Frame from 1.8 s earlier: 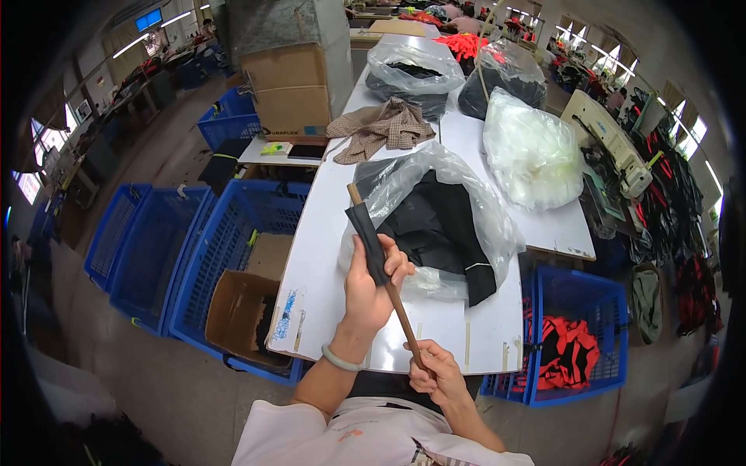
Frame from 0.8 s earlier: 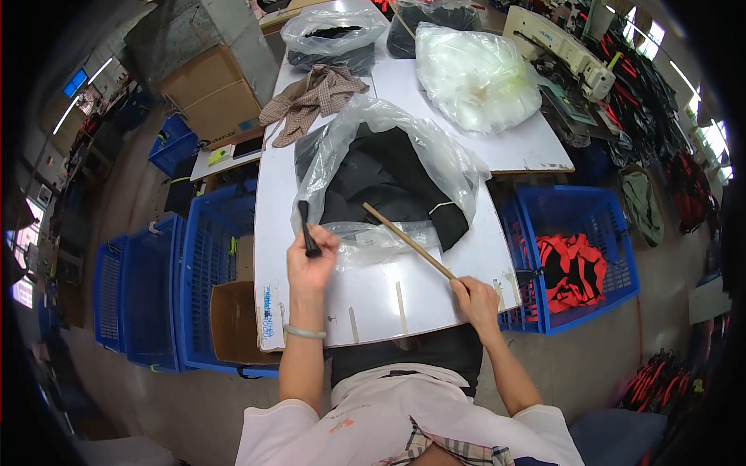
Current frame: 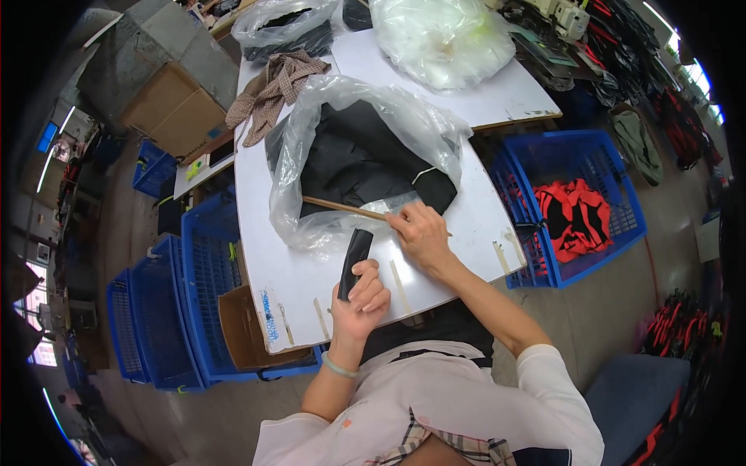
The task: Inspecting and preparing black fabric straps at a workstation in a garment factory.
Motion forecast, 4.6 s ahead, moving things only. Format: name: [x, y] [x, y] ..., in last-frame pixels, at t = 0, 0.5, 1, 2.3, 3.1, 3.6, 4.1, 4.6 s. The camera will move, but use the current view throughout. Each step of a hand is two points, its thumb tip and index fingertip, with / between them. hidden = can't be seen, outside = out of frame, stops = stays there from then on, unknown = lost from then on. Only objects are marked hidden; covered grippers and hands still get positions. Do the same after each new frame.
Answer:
wooden stick: [365, 212] [360, 192] stops
short black fabric sleeve: [353, 263] [368, 265] [370, 268] hidden [389, 236] [365, 245] [364, 247] [334, 242]
long black fabric strip: hidden hidden hidden [392, 30] [430, 248] [454, 267] [402, 263] [401, 271]
left hand: [357, 269]/[354, 272] [368, 266]/[369, 270] [380, 269]/[397, 276] [425, 202]/[425, 195] [393, 231]/[418, 226] [377, 236]/[377, 229] [381, 237]/[376, 235] [364, 235]/[355, 223]
right hand: [401, 226]/[393, 220] [369, 241]/[374, 240] [376, 196]/[379, 193] [415, 48]/[409, 38] [422, 259]/[430, 240] [441, 265]/[445, 262] [414, 273]/[421, 274] [401, 292]/[393, 263]

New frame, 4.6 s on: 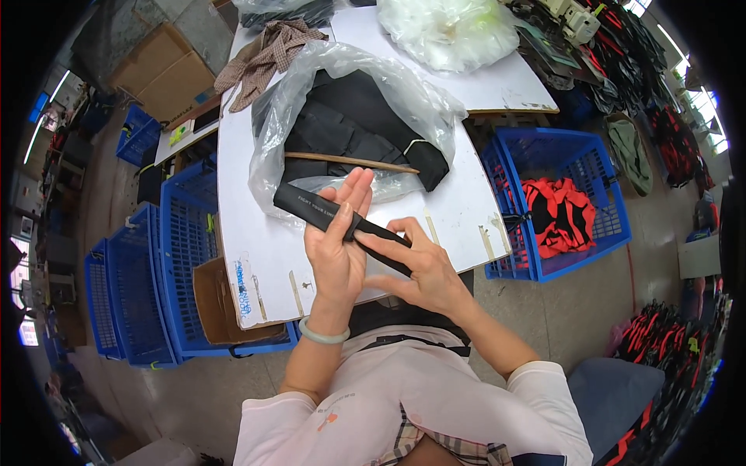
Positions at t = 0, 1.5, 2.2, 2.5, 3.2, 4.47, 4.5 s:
short black fabric sleeve: [316, 211] [338, 224] [395, 286] [394, 301] [364, 268] [301, 220] [303, 219]
long black fabric strip: [385, 247] [324, 208] [412, 290] [408, 302] [363, 238] [343, 242] [343, 241]
left hand: [349, 205]/[340, 192] [353, 197]/[360, 216] [420, 286]/[410, 274] [406, 342]/[413, 332] [347, 230]/[377, 282] [270, 183]/[291, 200] [270, 183]/[290, 200]
right hand: [383, 269]/[377, 237] [369, 260]/[373, 242] [435, 297]/[407, 280] [433, 290]/[407, 274] [422, 230]/[409, 199] [355, 258]/[368, 252] [356, 260]/[367, 253]

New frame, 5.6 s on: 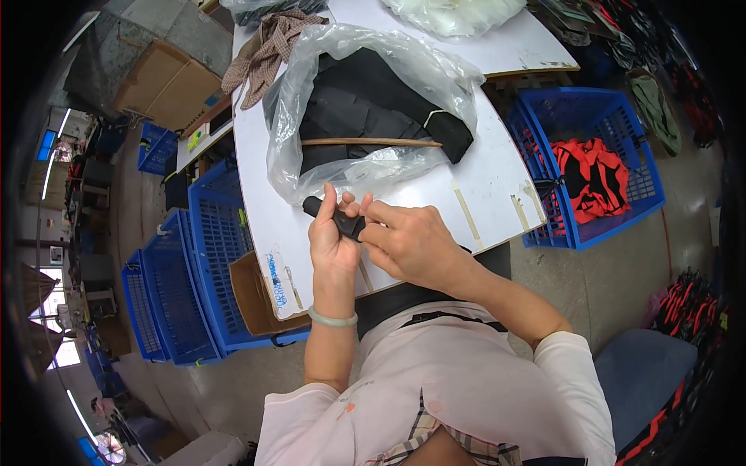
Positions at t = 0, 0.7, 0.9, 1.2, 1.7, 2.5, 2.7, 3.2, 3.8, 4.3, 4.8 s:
short black fabric sleeve: [335, 217] [340, 205] [322, 205] [356, 222] [394, 252] [410, 268] [418, 274] [433, 251] [429, 212] [418, 200] [405, 207]
long black fabric strip: [359, 230] [377, 241] [369, 239] [394, 255] [404, 240] [427, 288] [429, 267] [432, 216] [428, 198] [418, 194] [399, 195]
left hand: [326, 186]/[336, 200] [364, 189]/[363, 193] [340, 184]/[342, 188] [394, 210]/[391, 211] [447, 243]/[421, 249] [436, 233]/[405, 251] [465, 287]/[446, 285] [455, 231]/[460, 254] [443, 225]/[454, 227] [432, 249]/[433, 211] [395, 206]/[403, 199]
right hand: [375, 243]/[372, 237] [384, 262]/[376, 236] [385, 266]/[377, 242] [389, 264]/[391, 251] [405, 274]/[411, 265] [456, 285]/[462, 274] [467, 242]/[455, 229] [425, 225]/[422, 214] [414, 168]/[419, 171] [409, 153]/[407, 154] [409, 183]/[405, 177]

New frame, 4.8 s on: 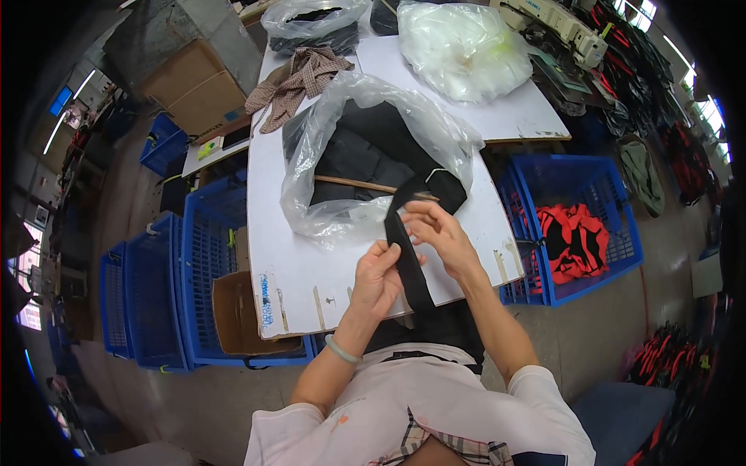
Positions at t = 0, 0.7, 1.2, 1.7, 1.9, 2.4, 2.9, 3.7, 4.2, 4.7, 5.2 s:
short black fabric sleeve: [403, 248] [374, 233] [360, 242] [352, 235] [355, 238] [330, 244] [300, 249] stops
long black fabric strip: [400, 236] [374, 233] [360, 242] [352, 235] [355, 238] [330, 244] [300, 249] stops
short black fabric sleeve: hidden hidden hidden hidden hidden hidden hidden hidden [367, 192] [383, 195] [387, 196]
left hand: [394, 247]/[401, 242] [374, 223]/[381, 212] [376, 252]/[387, 239] [370, 241]/[377, 235] [354, 228]/[364, 220] [318, 232]/[326, 227] [298, 242]/[300, 257] [356, 166]/[337, 171] [354, 189]/[354, 191] [373, 201]/[375, 194] [377, 202]/[380, 190]
right hand: [409, 228]/[406, 222] [402, 275]/[414, 272] [408, 284]/[420, 280] [403, 286]/[406, 281] [394, 277]/[400, 272] [380, 275]/[378, 265] [381, 249]/[382, 234] [387, 190]/[387, 184] [395, 216]/[393, 194] [418, 216]/[423, 187] [419, 225]/[426, 191]

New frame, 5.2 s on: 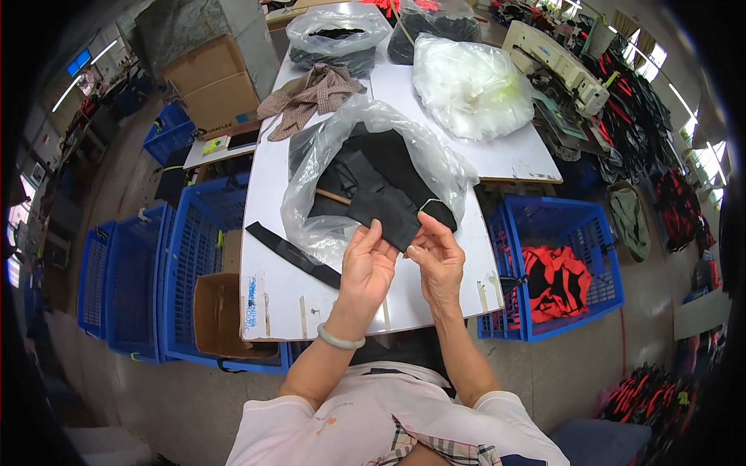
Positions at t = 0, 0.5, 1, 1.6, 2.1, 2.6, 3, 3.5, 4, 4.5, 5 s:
short black fabric sleeve: [385, 218] [387, 221] [379, 233] [359, 242] [364, 248] [355, 246] [391, 239] [395, 237] [387, 238] [388, 226] [390, 209]
left hand: [375, 222]/[379, 212] [378, 225]/[381, 217] [381, 231]/[384, 228] [350, 222]/[367, 222] [352, 229]/[369, 227] [349, 231]/[371, 231] [349, 233]/[330, 219] [387, 256]/[390, 246] [382, 247]/[380, 238] [388, 239]/[386, 241] [380, 228]/[376, 228]
right hand: [412, 248]/[421, 217] [414, 249]/[422, 219] [413, 254]/[420, 225] [387, 268]/[395, 236] [384, 266]/[391, 240] [384, 268]/[390, 246] [419, 256]/[418, 245] [401, 257]/[401, 249] [385, 242]/[388, 240] [393, 221]/[404, 236] [398, 232]/[398, 228]

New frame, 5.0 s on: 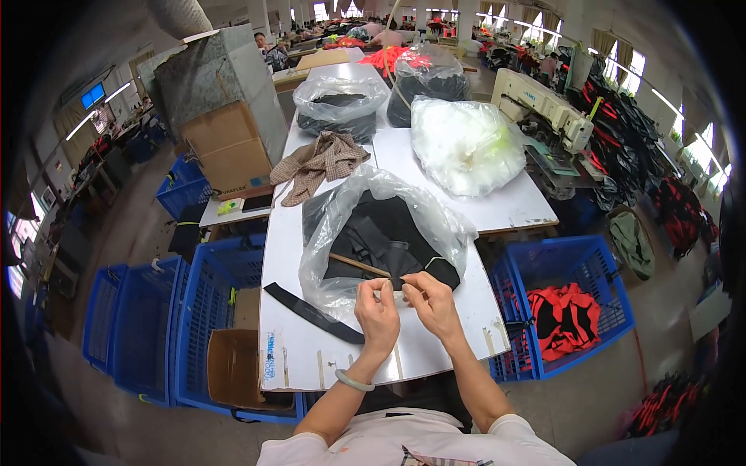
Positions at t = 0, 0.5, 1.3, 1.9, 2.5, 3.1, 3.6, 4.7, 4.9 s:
short black fabric sleeve: [397, 268] [404, 269] [397, 278] [397, 274] [388, 273] [379, 274] [380, 283] [384, 278] [384, 277]
left hand: [389, 285]/[385, 286] [395, 290]/[395, 289] [393, 293]/[386, 299] [386, 281]/[385, 293] [373, 268]/[375, 279] [369, 271]/[371, 283] [368, 284]/[368, 279] [378, 286]/[370, 284] [383, 284]/[385, 278]
right hand: [405, 288]/[405, 285] [412, 287]/[422, 267] [404, 308]/[408, 274] [406, 296]/[401, 262] [404, 276]/[391, 252] [400, 289]/[380, 255] [391, 285]/[400, 272] [393, 277]/[398, 279] [389, 281]/[394, 279]

